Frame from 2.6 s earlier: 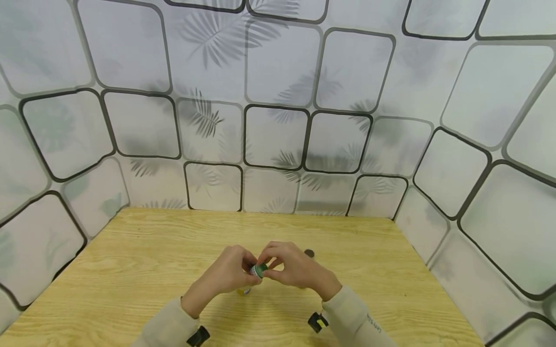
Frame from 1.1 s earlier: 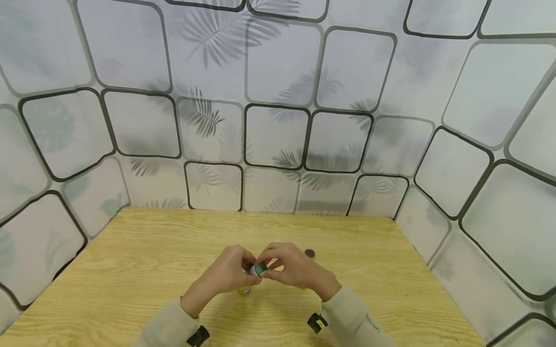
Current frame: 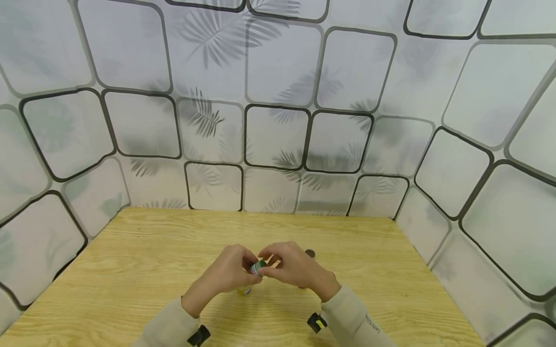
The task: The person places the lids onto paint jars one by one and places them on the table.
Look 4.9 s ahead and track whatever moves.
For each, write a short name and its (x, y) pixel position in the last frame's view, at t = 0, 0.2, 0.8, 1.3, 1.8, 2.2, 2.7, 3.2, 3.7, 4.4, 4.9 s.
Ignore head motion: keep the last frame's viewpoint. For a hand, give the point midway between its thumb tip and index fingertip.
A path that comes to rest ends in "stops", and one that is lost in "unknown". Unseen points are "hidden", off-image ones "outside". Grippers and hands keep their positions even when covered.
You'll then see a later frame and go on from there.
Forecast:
green paint jar: (255, 270) (254, 270) (255, 270) (255, 271) (258, 275) (254, 262) (236, 250) (225, 256) stops
green lid: (261, 265) (262, 266) (264, 268) (263, 269) (265, 275) (261, 259) (239, 245) (226, 249) (224, 253) stops
left hand: (262, 275) (262, 275) (263, 275) (263, 275) (264, 278) (258, 265) (240, 251) (227, 257) (223, 259) (253, 248) (273, 251)
right hand: (257, 265) (258, 268) (259, 272) (259, 271) (262, 268) (267, 255) (273, 255) (284, 250) (293, 250) (299, 248) (298, 248)

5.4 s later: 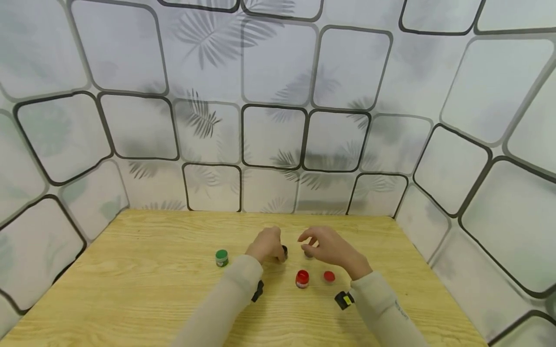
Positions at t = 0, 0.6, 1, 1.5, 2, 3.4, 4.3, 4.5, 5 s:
dark brown paint jar: (284, 252) (285, 252) (283, 245) (282, 244) (279, 251) (272, 259) (269, 265) (269, 267) (269, 270)
dark brown lid: (308, 254) (308, 254) (308, 254) (308, 254) (309, 253) (306, 247) (280, 261) (278, 263) (277, 266)
left hand: (281, 252) (282, 254) (282, 250) (283, 249) (281, 257) (276, 265) (274, 274) stops
right hand: (300, 245) (304, 245) (304, 245) (305, 245) (305, 250) (301, 250) (277, 266) stops

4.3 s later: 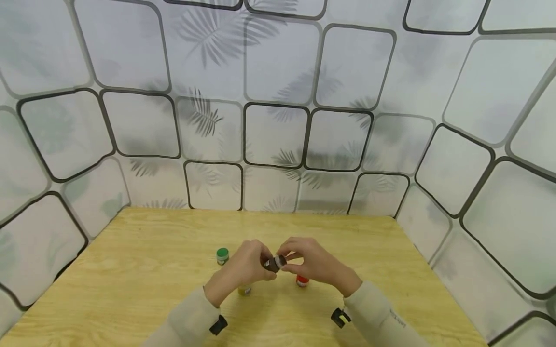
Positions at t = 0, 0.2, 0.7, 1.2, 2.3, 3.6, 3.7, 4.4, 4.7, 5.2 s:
dark brown lid: (281, 260) (280, 262) (279, 265) (277, 268) (274, 268) stops

